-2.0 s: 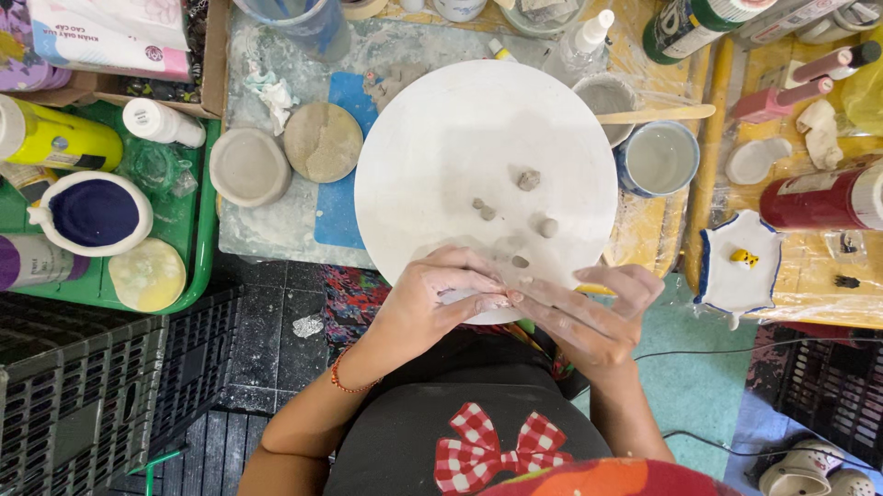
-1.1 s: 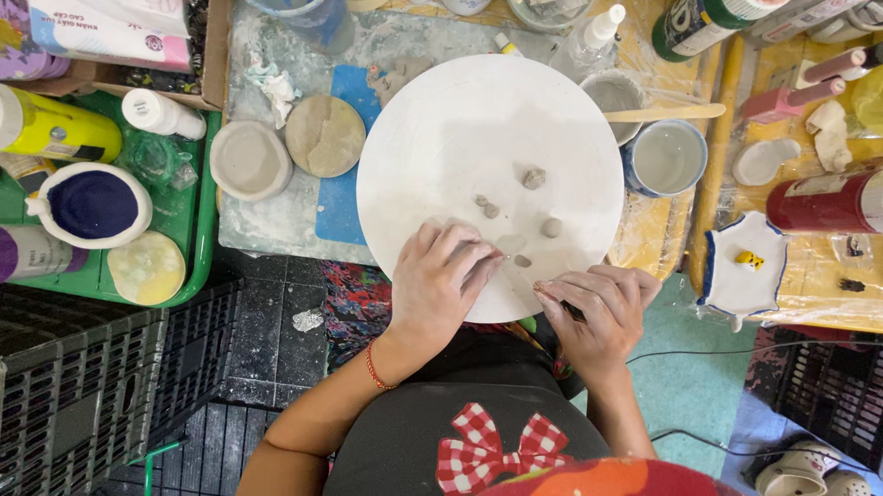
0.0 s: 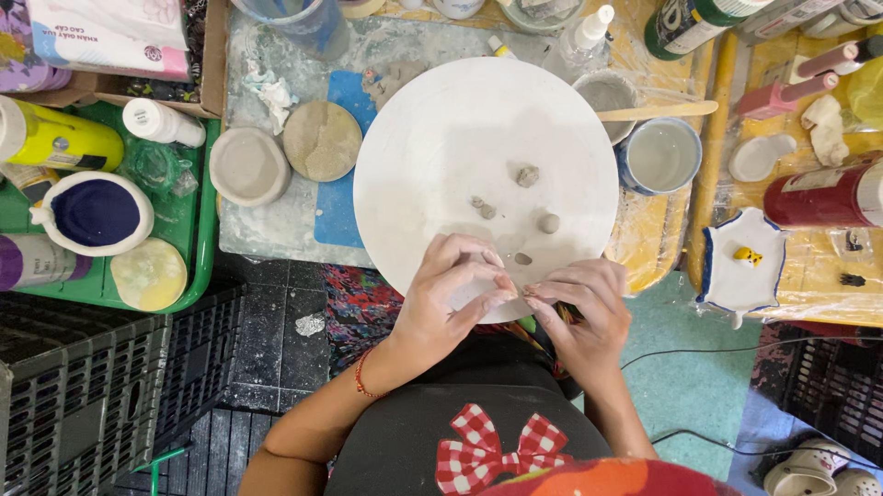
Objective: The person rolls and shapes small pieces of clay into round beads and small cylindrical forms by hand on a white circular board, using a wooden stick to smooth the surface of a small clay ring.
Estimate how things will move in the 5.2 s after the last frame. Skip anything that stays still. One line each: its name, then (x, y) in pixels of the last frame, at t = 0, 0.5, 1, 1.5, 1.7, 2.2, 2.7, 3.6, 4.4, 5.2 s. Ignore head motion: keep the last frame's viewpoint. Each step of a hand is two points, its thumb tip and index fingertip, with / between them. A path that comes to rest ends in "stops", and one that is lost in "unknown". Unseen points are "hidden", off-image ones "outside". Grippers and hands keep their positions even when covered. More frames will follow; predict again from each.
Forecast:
small flattened gray clay piece: (519, 292) (523, 303) (518, 308) (525, 319) (524, 333) (505, 327) (500, 314) (459, 277) (449, 274) (440, 263)
left hand: (502, 298)/(500, 287) (506, 306)/(509, 295) (507, 323)/(508, 308) (513, 343)/(517, 320) (510, 357)/(515, 336) (496, 349)/(493, 336) (494, 334)/(491, 317) (447, 278)/(455, 270) (447, 280)/(441, 271) (435, 269)/(441, 260)
right hand: (527, 300)/(540, 289) (523, 310)/(524, 303) (521, 314)/(523, 313) (522, 329)/(519, 327) (523, 341)/(518, 335) (513, 329)/(508, 318) (515, 325)/(503, 311) (498, 235)/(498, 207) (471, 227)/(482, 214) (486, 219)/(481, 195)

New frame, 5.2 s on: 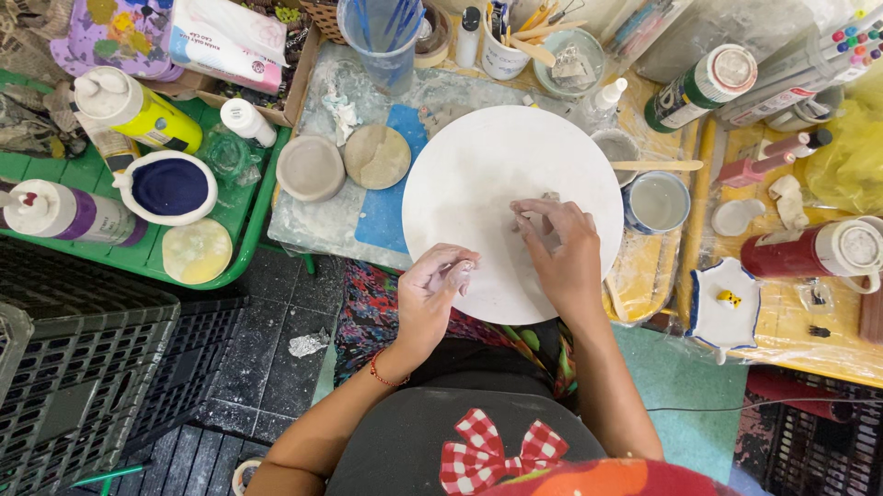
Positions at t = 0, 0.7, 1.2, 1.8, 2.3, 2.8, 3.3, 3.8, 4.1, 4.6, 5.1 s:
small flattened gray clay piece: (473, 263) (472, 258) (467, 264) (488, 269) (506, 275) (495, 268) (481, 279) (465, 291) (455, 303) (475, 286) (485, 294)
left hand: (468, 267)/(474, 260) (465, 267)/(484, 250) (459, 267)/(476, 260) (480, 269)/(496, 273) (482, 269)/(497, 275) (488, 277)/(499, 250) (446, 214)/(515, 189) (442, 206)/(508, 170) (431, 209)/(492, 168) (453, 211)/(507, 178) (441, 217)/(522, 183)
right hand: (518, 227)/(516, 207) (521, 227)/(519, 207) (524, 234)/(527, 220) (497, 287)/(503, 258) (518, 288)/(531, 273) (504, 284)/(511, 261) (478, 309)/(472, 285) (475, 353)/(473, 287) (466, 363)/(465, 295) (552, 296)/(550, 259) (494, 298)/(495, 275)

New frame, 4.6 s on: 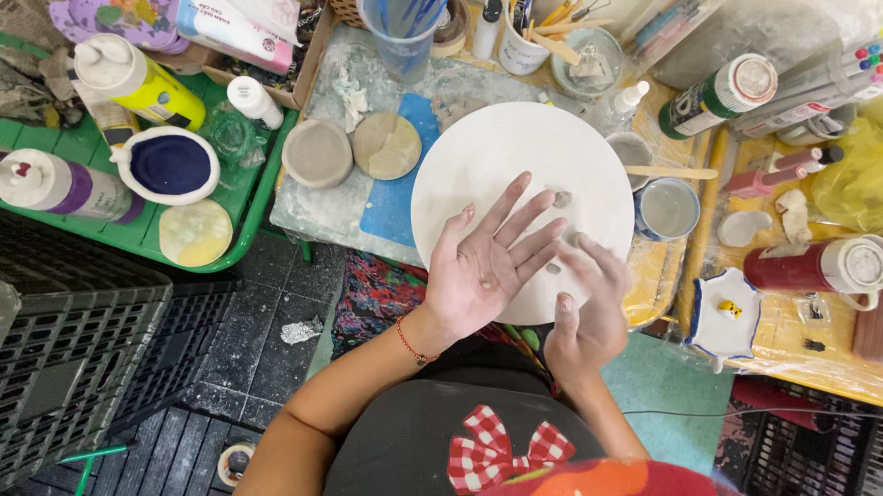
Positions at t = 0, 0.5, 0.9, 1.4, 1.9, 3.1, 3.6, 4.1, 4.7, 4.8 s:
small flattened gray clay piece: (487, 284) (494, 292) (492, 297) (499, 306) (499, 308) (501, 315) (497, 315) (503, 309) (499, 317) (499, 306)
left hand: (470, 206)/(526, 175) (459, 212)/(543, 181) (442, 216)/(540, 183) (444, 212)/(557, 188) (438, 210)/(555, 188) (438, 234)/(554, 215) (431, 240)/(554, 216) (440, 233)/(562, 215) (443, 237)/(564, 223) (435, 234)/(558, 218)
right hand: (568, 298)/(567, 261) (501, 296)/(502, 272) (499, 301)/(501, 273) (506, 309)/(511, 274) (507, 316)/(507, 285) (512, 321)/(502, 302) (503, 326)/(503, 297) (518, 337)/(514, 289) (498, 329)/(506, 287) (495, 343)/(505, 292)

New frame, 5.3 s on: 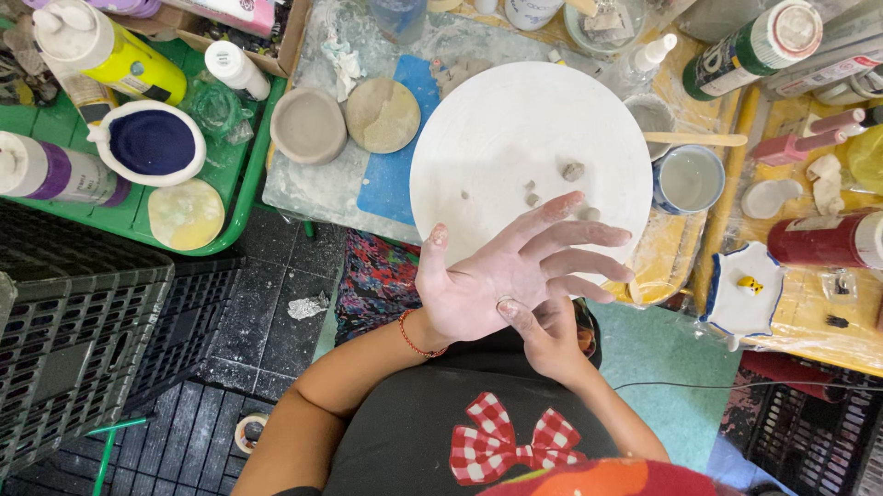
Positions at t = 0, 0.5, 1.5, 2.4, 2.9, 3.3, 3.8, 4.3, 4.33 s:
small flattened gray clay piece: (505, 302) (504, 299) (507, 299) (512, 291) (509, 284) (569, 268) (564, 258) (575, 283) (575, 286)
left hand: (436, 223)/(572, 204) (432, 225)/(570, 210) (428, 228)/(571, 207) (419, 195)/(524, 161) (429, 196)/(514, 144) (563, 271)/(572, 224) (549, 263)/(560, 249) (558, 290)/(570, 268) (557, 292)/(571, 268)
right hand: (509, 308)/(513, 275) (508, 304)/(515, 271) (514, 309)/(510, 285) (517, 313)/(530, 287) (517, 297)/(532, 288) (583, 269)/(583, 272) (614, 277)/(618, 262) (570, 286)/(590, 281) (570, 287)/(590, 283)

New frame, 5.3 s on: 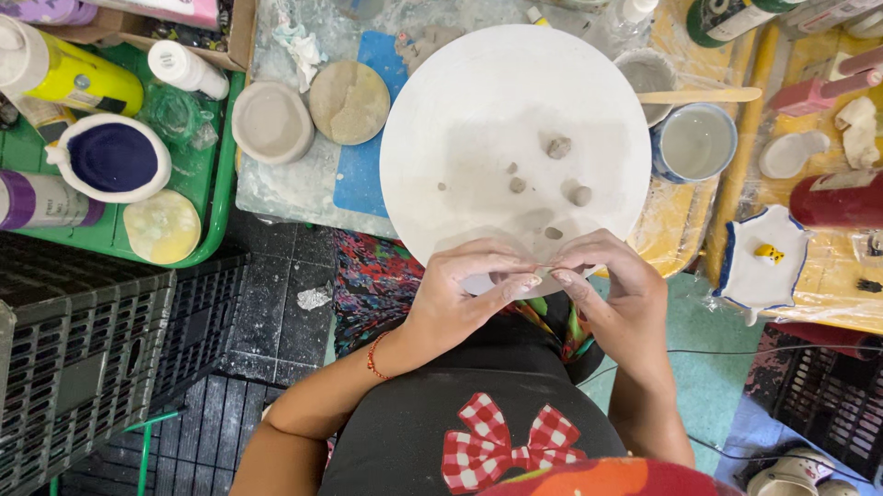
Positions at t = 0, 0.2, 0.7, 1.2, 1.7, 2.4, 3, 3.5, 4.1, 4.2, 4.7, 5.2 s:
small flattened gray clay piece: (544, 269) (528, 267) (511, 246) (515, 234) (514, 232) (509, 234) stops
wooden clay modeling knife: hidden hidden hidden hidden hidden (750, 287) (572, 245) (568, 235) (565, 227) (564, 227) (565, 236) (562, 245)
left hand: (529, 285)/(537, 268) (505, 276)/(505, 240) (499, 267)/(505, 242) (498, 260)/(505, 232) (514, 255)/(510, 230) (507, 272)/(509, 234) (505, 279)/(506, 241) stops
right hand: (557, 275)/(562, 266) (540, 271)/(544, 257) (554, 286)/(564, 266) (556, 263)/(549, 234) (628, 269)/(655, 251) (744, 316)/(754, 314) (601, 287)/(610, 281) (595, 277)/(604, 271) (592, 274)/(602, 265) (592, 274)/(603, 265) (588, 277)/(594, 272) (577, 287)/(586, 287)

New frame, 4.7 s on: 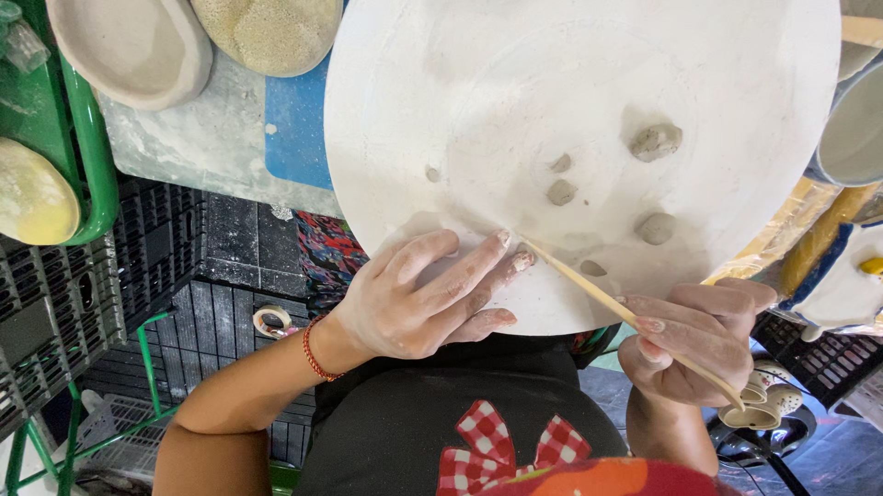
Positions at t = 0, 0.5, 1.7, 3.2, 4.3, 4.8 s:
small flattened gray clay piece: (523, 249) (524, 250) (525, 256) (506, 274) (564, 305) (571, 277)
wooden clay modeling knife: (631, 318) (620, 328) (631, 334) (731, 296) (701, 207) (701, 207)
left hand: (512, 314)/(511, 258) (514, 311)/(516, 255) (523, 274)/(506, 244) (496, 289)/(491, 260) (538, 312)/(547, 293) (535, 294)/(543, 240)
right hand: (641, 338)/(647, 315) (619, 342)/(630, 336) (631, 353)/(638, 334) (752, 326)/(746, 314) (565, 311)/(588, 306) (633, 360)/(656, 280)

